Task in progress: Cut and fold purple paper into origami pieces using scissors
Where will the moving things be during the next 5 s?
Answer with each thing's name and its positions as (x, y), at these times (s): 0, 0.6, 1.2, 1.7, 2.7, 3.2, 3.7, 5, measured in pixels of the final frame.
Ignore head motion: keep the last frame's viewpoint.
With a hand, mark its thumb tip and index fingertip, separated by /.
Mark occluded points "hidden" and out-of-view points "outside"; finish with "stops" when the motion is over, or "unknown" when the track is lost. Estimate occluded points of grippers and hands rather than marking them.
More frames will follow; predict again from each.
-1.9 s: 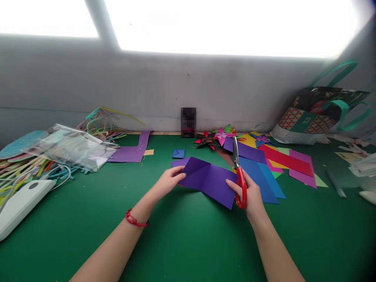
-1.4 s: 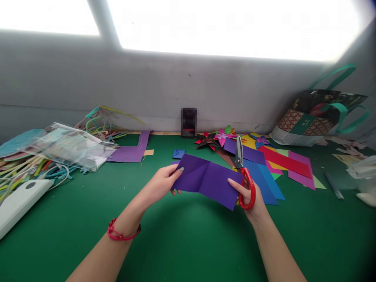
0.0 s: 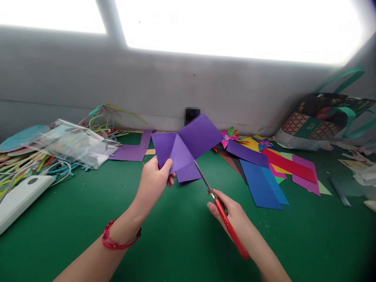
creased purple paper: (187, 145) (196, 155) (198, 154) (199, 154) (199, 153) (199, 154) (199, 153) (206, 159)
left hand: (174, 161)/(171, 167) (182, 170)/(181, 175) (181, 165)/(178, 173) (183, 166)/(179, 174) (183, 167)/(180, 175) (182, 168)/(179, 175) (182, 168)/(179, 176) (187, 173)/(182, 181)
right hand: (209, 201)/(209, 193) (211, 197)/(205, 196) (232, 188)/(204, 199) (224, 191)/(204, 197) unknown

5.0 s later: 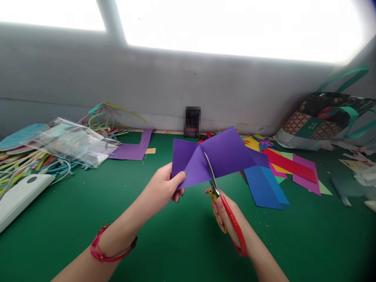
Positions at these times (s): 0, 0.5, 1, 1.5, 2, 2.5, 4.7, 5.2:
creased purple paper: (207, 158) (208, 163) (208, 163) (208, 164) (208, 165) (208, 164) (211, 170) (211, 170)
left hand: (187, 173)/(183, 181) (192, 177)/(188, 185) (191, 177)/(187, 185) (192, 177)/(187, 185) (191, 176)/(187, 184) (192, 176)/(187, 184) (194, 182)/(188, 189) (194, 182)/(189, 189)

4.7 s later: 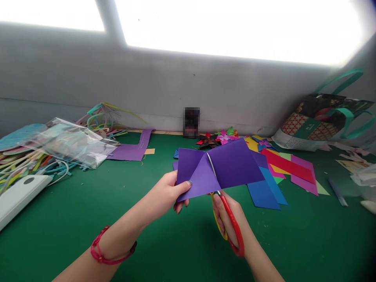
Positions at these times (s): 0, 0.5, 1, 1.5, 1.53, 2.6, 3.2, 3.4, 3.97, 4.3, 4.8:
red and yellow scissors: (222, 202) (222, 202) (220, 202) (221, 203) (221, 203) (232, 192) (232, 191) (230, 192) (261, 194) stops
creased purple paper: (210, 171) (211, 171) (209, 172) (200, 176) (200, 176) (188, 161) (202, 179) (204, 182) (234, 175) stops
folded purple paper sheet: (175, 166) (175, 166) (175, 166) (175, 166) (175, 166) (175, 166) (175, 166) (175, 166) (175, 166) (175, 166) (196, 167)
left hand: (193, 182)/(188, 189) (194, 183)/(188, 190) (194, 184)/(189, 190) (196, 186)/(191, 192) (196, 186)/(190, 191) (184, 170)/(184, 167) (192, 181)/(196, 176) (199, 184)/(202, 180) (189, 186)/(190, 179) (186, 197)/(184, 183) (186, 179)/(183, 164)
right hand: (214, 193)/(210, 202) (214, 193)/(210, 203) (214, 194)/(213, 210) (215, 192)/(214, 210) (215, 193)/(214, 210) (224, 186)/(224, 193) (224, 187)/(222, 194) (219, 191)/(222, 200) (250, 178)/(252, 189) (248, 179)/(248, 183) (248, 180)/(249, 180)

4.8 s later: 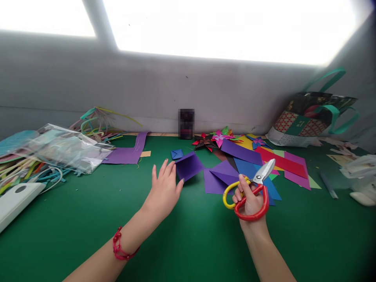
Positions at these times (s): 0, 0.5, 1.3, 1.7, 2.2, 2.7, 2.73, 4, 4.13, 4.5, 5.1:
red and yellow scissors: (253, 190) (250, 187) (236, 188) (233, 186) (209, 195) (223, 192) (226, 189) (238, 191) (240, 190) (240, 190) (234, 192)
folded purple paper sheet: (189, 167) (206, 155) (206, 177) (197, 177) (195, 180) (194, 174) (195, 174) (209, 170) (210, 171) (211, 175) (194, 205)
left hand: (182, 179)/(178, 165) (184, 170)/(192, 163) (192, 178)/(191, 168) (196, 188)/(206, 189) (197, 186)/(206, 191) (201, 187)/(203, 184) (202, 188)/(204, 184) (196, 181)/(195, 173) (189, 172)/(192, 161) (165, 156)/(180, 154) (190, 186)/(193, 195)
right hand: (241, 177)/(242, 178) (238, 177)/(237, 175) (221, 189)/(221, 187) (215, 188)/(218, 176) (205, 202)/(210, 180) (216, 194)/(224, 178) (216, 193)/(226, 177) (223, 183)/(223, 190) (224, 183)/(224, 185) (220, 186)/(222, 198) (215, 193)/(219, 179)

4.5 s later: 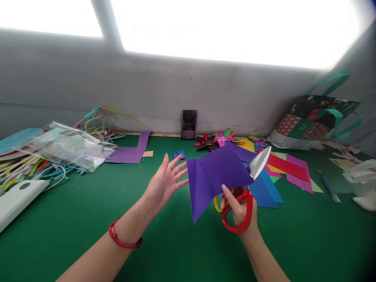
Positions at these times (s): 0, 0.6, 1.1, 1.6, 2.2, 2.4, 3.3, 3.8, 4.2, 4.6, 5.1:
red and yellow scissors: (244, 192) (237, 194) (240, 193) (236, 192) (266, 193) (266, 193) (211, 203) (214, 202) stops
folded purple paper sheet: (216, 176) (201, 205) (201, 213) (196, 212) (243, 168) (227, 172) (183, 139) (203, 154) stops
left hand: (169, 156)/(184, 154) (193, 187)/(196, 196) (198, 187)/(196, 200) (193, 183)/(184, 200) (198, 180)/(211, 177) (212, 192)/(214, 182) (162, 157)/(166, 167) (179, 168)/(181, 179) (179, 168)/(183, 177) stops
right hand: (223, 187)/(225, 199) (218, 194)/(222, 181) (223, 189)/(225, 177) (221, 191)/(221, 177) (248, 184)/(254, 186) (243, 184)/(247, 187) (206, 197)/(200, 197) (204, 200)/(201, 197) (208, 196)/(201, 194) stops

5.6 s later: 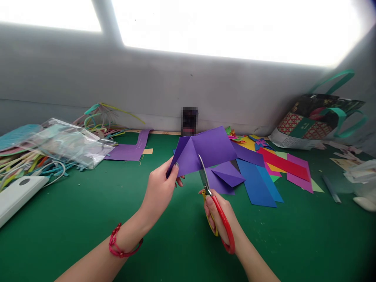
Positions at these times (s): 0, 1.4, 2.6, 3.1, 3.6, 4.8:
red and yellow scissors: (213, 201) (213, 200) (214, 200) (215, 200) (217, 199) (220, 198)
folded purple paper sheet: (201, 151) (204, 152) (203, 155) (210, 161) (211, 164) (215, 170)
left hand: (179, 166)/(183, 175) (181, 167)/(186, 168) (181, 167)/(184, 173) (187, 173)/(186, 183) (189, 176)/(187, 187) (195, 181)/(194, 193)

